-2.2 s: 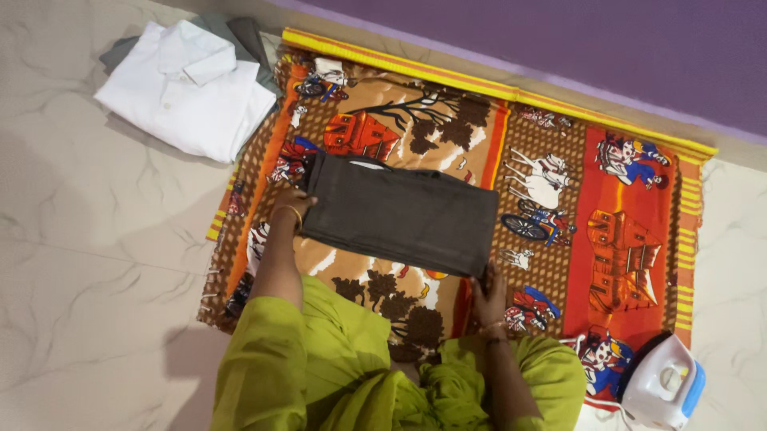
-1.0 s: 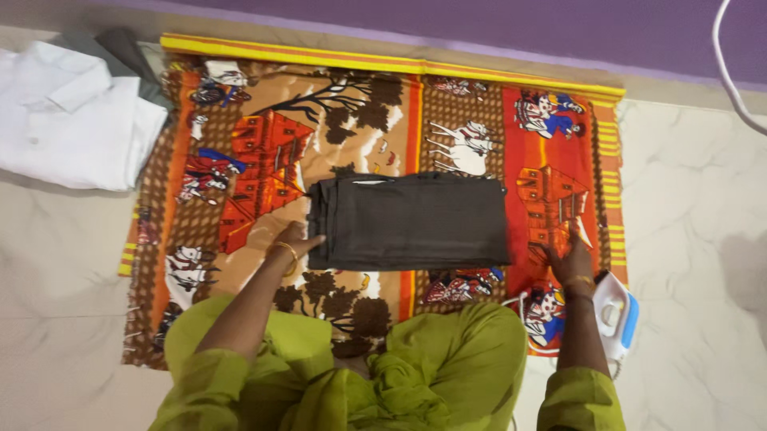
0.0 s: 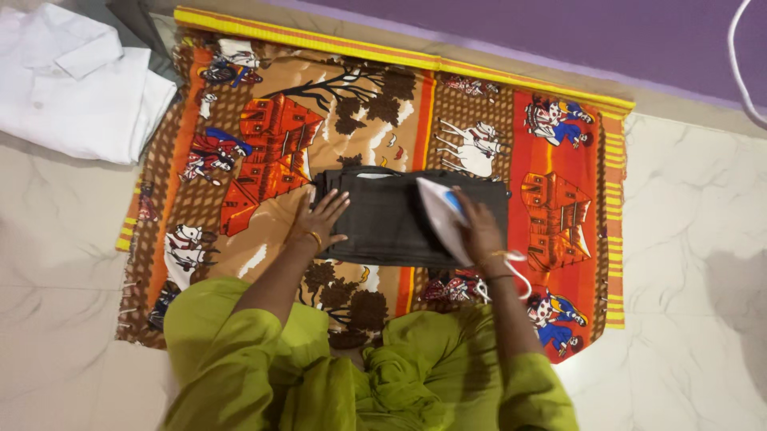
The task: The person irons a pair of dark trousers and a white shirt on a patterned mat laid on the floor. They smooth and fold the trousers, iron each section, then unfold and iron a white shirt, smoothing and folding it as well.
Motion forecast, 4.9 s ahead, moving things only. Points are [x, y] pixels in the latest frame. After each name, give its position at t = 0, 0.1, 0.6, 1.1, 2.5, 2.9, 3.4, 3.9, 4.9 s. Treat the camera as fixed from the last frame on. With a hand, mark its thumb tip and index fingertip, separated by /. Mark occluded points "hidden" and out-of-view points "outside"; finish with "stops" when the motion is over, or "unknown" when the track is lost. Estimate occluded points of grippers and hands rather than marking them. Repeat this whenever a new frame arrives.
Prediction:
white and blue iron: [447, 219] [422, 220] [450, 208] [483, 240] [484, 248] [411, 231] [484, 246] [435, 230] [367, 219]
left hand: [345, 237]/[348, 199] [346, 237]/[348, 198] [345, 239]/[347, 201] [348, 237]/[348, 200] [358, 248]/[352, 197] [350, 254]/[346, 196] [338, 253]/[341, 191] [325, 227]/[336, 198] [302, 205]/[293, 184]
right hand: [455, 223]/[457, 189] [425, 220]/[428, 189] [456, 200]/[463, 175] [488, 232]/[497, 206] [486, 248]/[498, 217] [414, 238]/[423, 214] [488, 246]/[497, 229] [445, 235]/[441, 216] [373, 216]/[387, 201]

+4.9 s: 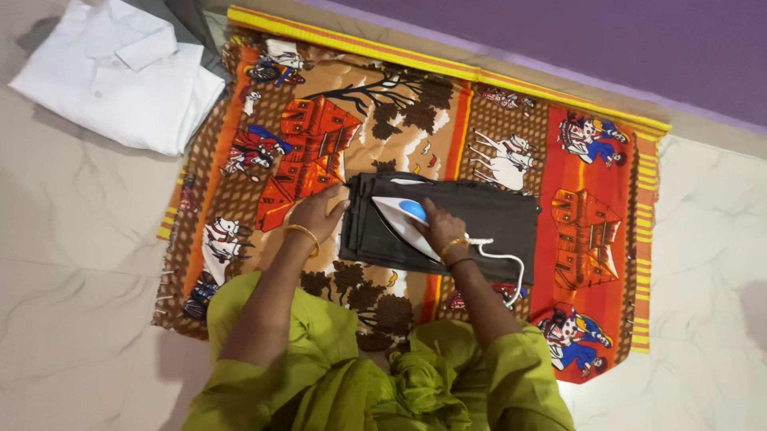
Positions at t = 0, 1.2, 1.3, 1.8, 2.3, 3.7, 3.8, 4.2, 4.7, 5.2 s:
dark trousers: [441, 225] [441, 225] [441, 225] [441, 225] [441, 225] [420, 227] [403, 219] [395, 214] [404, 216] [90, 158]
white and blue iron: [407, 223] [475, 245] [458, 246] [525, 232] [538, 262] [580, 326] stops
left hand: [346, 205]/[337, 184] [380, 236]/[384, 212] [394, 243]/[400, 208] [399, 261]/[392, 205] [398, 261]/[390, 205] [352, 232]/[339, 216] [347, 211]/[341, 211] [356, 211]/[335, 204] [388, 218]/[372, 197] [109, 216]/[115, 202]
right hand: [410, 221]/[425, 207] [475, 245]/[481, 221] [462, 245]/[462, 221] [530, 218]/[543, 200] [544, 250]/[557, 233] [471, 207]/[483, 187] [424, 207]/[442, 178] [397, 256]/[412, 225] [394, 283]/[435, 245] [407, 263]/[438, 239]

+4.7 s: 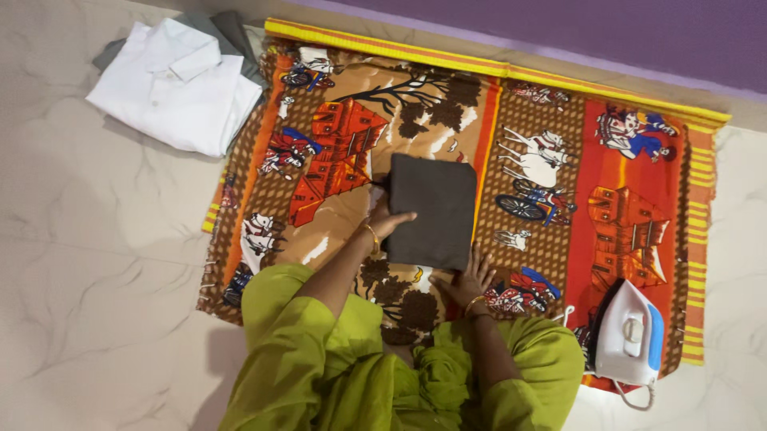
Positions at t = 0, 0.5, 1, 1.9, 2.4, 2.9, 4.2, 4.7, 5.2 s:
dark trousers: [431, 212] [162, 167] [109, 230] [118, 241] stops
white shirt: [174, 89] [174, 89] [174, 89] [220, 96] [376, 70] [476, 238] [541, 281] [581, 296] [649, 258]
left hand: [418, 215]/[404, 195] [175, 213]/[181, 202] [179, 199]/[198, 209] [172, 121]/[173, 133] [304, 118]/[314, 96] [390, 232]/[383, 230] [411, 247]/[436, 252] [497, 194]/[498, 190] [497, 153]/[538, 136]
right hand: [429, 280]/[472, 243] [441, 260]/[473, 236] [451, 259]/[475, 241] [458, 261]/[479, 244] [458, 263]/[479, 244] [518, 270]/[544, 268] [486, 340]/[472, 325] [600, 338]/[608, 311] outside

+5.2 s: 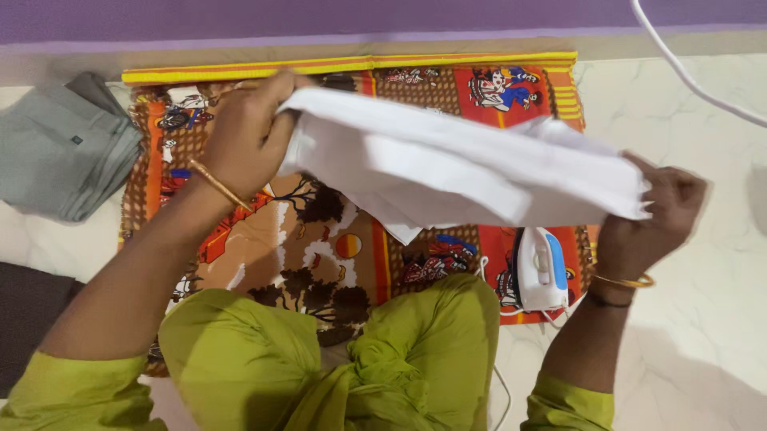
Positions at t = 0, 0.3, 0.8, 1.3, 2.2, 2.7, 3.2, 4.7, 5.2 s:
white shirt: [455, 165] [438, 205] [467, 108] [227, 162] [274, 240] [220, 276] [328, 266] [363, 76] [350, 208]
left hand: [297, 106]/[322, 83] [382, 188]/[389, 140] [438, 129]/[441, 71] [184, 200]/[166, 142] [120, 287]/[119, 259] outside [105, 326]/[121, 311] [47, 68]/[35, 36] [209, 293]/[206, 296]
right hand: [630, 185]/[633, 162] [519, 164]/[519, 144] [409, 242]/[419, 223] [403, 165]/[426, 146] [319, 248]/[300, 254] [456, 164]/[435, 142] [526, 275]/[542, 263] [621, 134]/[627, 119] [516, 267]/[515, 255]

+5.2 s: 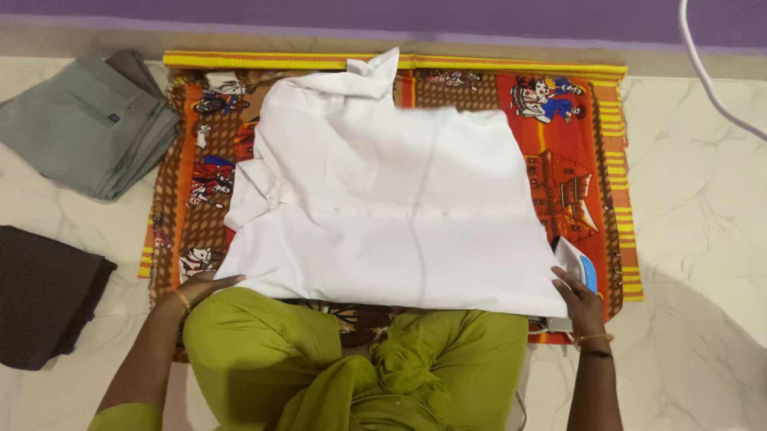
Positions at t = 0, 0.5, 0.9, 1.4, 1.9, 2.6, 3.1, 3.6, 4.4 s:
white shirt: [389, 206] [389, 141] [411, 138] [439, 134] [419, 171] [412, 169] [422, 175] [421, 166] [414, 146]
left hand: [245, 279]/[239, 280] [189, 64]/[180, 81] unknown
right hand: [556, 282]/[556, 269] [612, 150]/[601, 142] unknown

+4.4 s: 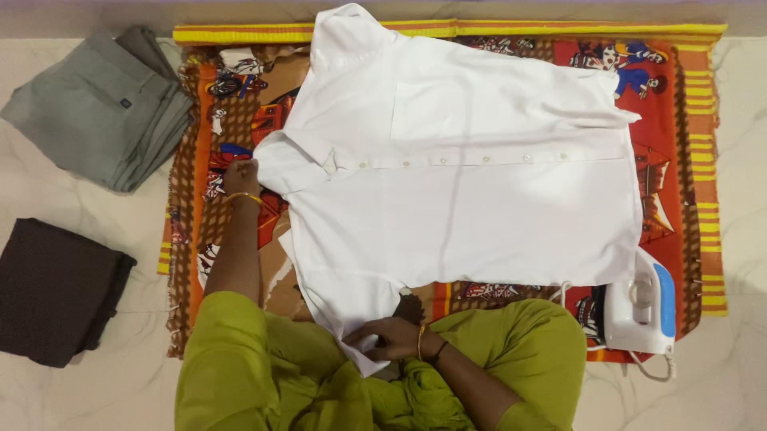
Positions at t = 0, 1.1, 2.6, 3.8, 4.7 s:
white and blue iron: [640, 303] [640, 303] [386, 240] [350, 221] [346, 232]
white shirt: [449, 165] [430, 192] [406, 201] stops
left hand: [257, 156]/[252, 160] [277, 229]/[270, 230] [356, 328]/[366, 303] [286, 244]/[271, 245] [306, 259]/[283, 257]
right hand: [372, 355]/[348, 342] [445, 312]/[442, 281] [414, 243]/[380, 212] [346, 215]/[347, 192] [340, 228]/[347, 207]

